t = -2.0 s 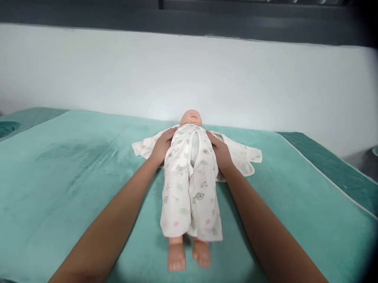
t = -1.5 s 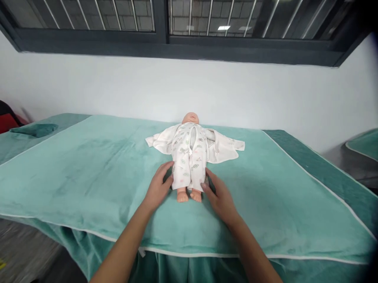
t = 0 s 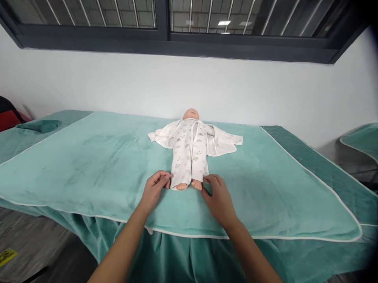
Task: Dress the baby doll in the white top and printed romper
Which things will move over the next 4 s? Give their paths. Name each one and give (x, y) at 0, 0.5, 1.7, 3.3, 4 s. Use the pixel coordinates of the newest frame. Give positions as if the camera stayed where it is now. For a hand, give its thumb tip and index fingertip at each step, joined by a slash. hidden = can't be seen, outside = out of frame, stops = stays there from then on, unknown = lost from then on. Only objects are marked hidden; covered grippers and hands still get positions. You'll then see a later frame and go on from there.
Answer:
left hand: (168, 175)/(172, 177) (165, 173)/(168, 175) (172, 154)/(174, 151) (183, 153)/(183, 152) (173, 157)/(174, 156)
right hand: (205, 186)/(203, 179) (205, 188)/(208, 192) (203, 157)/(200, 155) unknown

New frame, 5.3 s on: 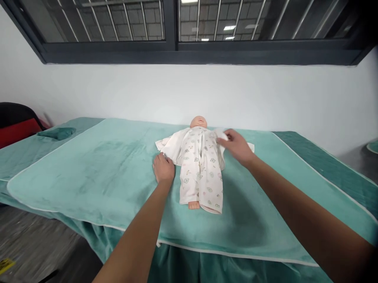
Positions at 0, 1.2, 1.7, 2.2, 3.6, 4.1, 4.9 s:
left hand: (167, 158)/(164, 154) (170, 157)/(163, 154) (168, 150)/(166, 153) (204, 150)/(204, 151) (196, 126)/(199, 124) (198, 126)/(199, 128) (199, 123)/(199, 124)
right hand: (220, 142)/(222, 143) (205, 135)/(207, 130) (201, 138)/(203, 129) (205, 133)/(204, 129) (205, 130)/(206, 132) (204, 129)/(206, 132) (201, 124)/(200, 125)

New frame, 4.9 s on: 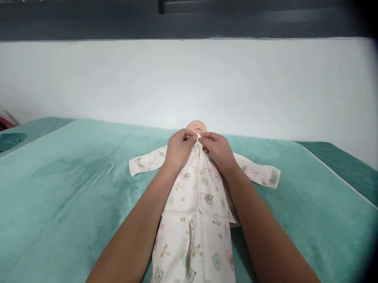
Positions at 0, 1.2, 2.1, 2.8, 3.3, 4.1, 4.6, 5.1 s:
left hand: (196, 137)/(196, 138) (196, 142)/(200, 141) (190, 148)/(194, 146) (197, 154)/(197, 156) (196, 152)/(196, 153) (198, 152)/(194, 151) (195, 158)/(193, 150) (196, 156)/(192, 150)
right hand: (200, 139)/(198, 139) (207, 145)/(200, 144) (200, 154)/(198, 150) (203, 155)/(203, 156) (203, 158)/(201, 154) (201, 167)/(197, 153) (200, 160)/(199, 147) (199, 161)/(200, 153)

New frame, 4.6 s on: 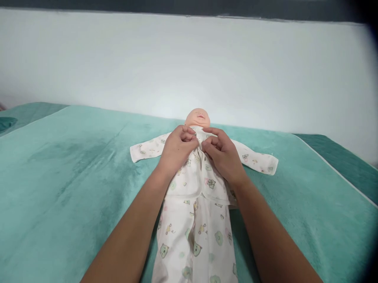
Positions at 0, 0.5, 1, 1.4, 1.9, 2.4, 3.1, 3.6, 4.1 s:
left hand: (198, 143)/(196, 135) (199, 140)/(195, 135) (200, 145)/(197, 138) (198, 147)/(192, 140) (193, 139)/(205, 130) (194, 139)/(201, 129) (189, 140)/(199, 134) (197, 155)/(198, 158) (203, 158)/(199, 163)
right hand: (203, 145)/(202, 133) (202, 146)/(203, 139) (201, 147)/(202, 139) (202, 148)/(203, 136) (212, 141)/(205, 135) (203, 140)/(196, 134) (204, 139)/(202, 130) (202, 157)/(211, 167) (210, 162)/(217, 169)

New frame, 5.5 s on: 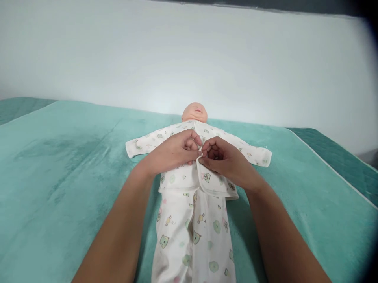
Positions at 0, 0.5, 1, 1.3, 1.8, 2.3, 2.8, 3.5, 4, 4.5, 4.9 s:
right hand: (202, 159)/(203, 153) (202, 158)/(204, 153) (202, 157)/(204, 153) (202, 156)/(204, 153) (202, 157)/(204, 153) (201, 157)/(204, 154) (202, 157)/(204, 154) (203, 157)/(210, 156) (201, 158)/(206, 155) (202, 157)/(207, 153) (209, 145)/(211, 150)

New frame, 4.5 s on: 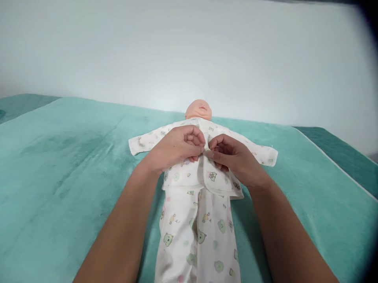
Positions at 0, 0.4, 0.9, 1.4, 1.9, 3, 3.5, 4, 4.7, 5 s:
left hand: (203, 152)/(204, 146) (203, 154)/(207, 150) (203, 133)/(202, 139) (197, 131)/(203, 130) (205, 136)/(209, 136) (198, 126)/(203, 120) (198, 126)/(203, 119) (197, 127)/(204, 120) (197, 127)/(203, 120) (193, 127)/(202, 123)
right hand: (207, 154)/(212, 151) (215, 142)/(216, 148) (230, 134)/(225, 135) (213, 141)/(207, 132) (212, 142)/(206, 130) (206, 145)/(202, 130) (207, 133)/(199, 124) (204, 132)/(197, 123) (203, 133)/(198, 123) (204, 133)/(200, 126)

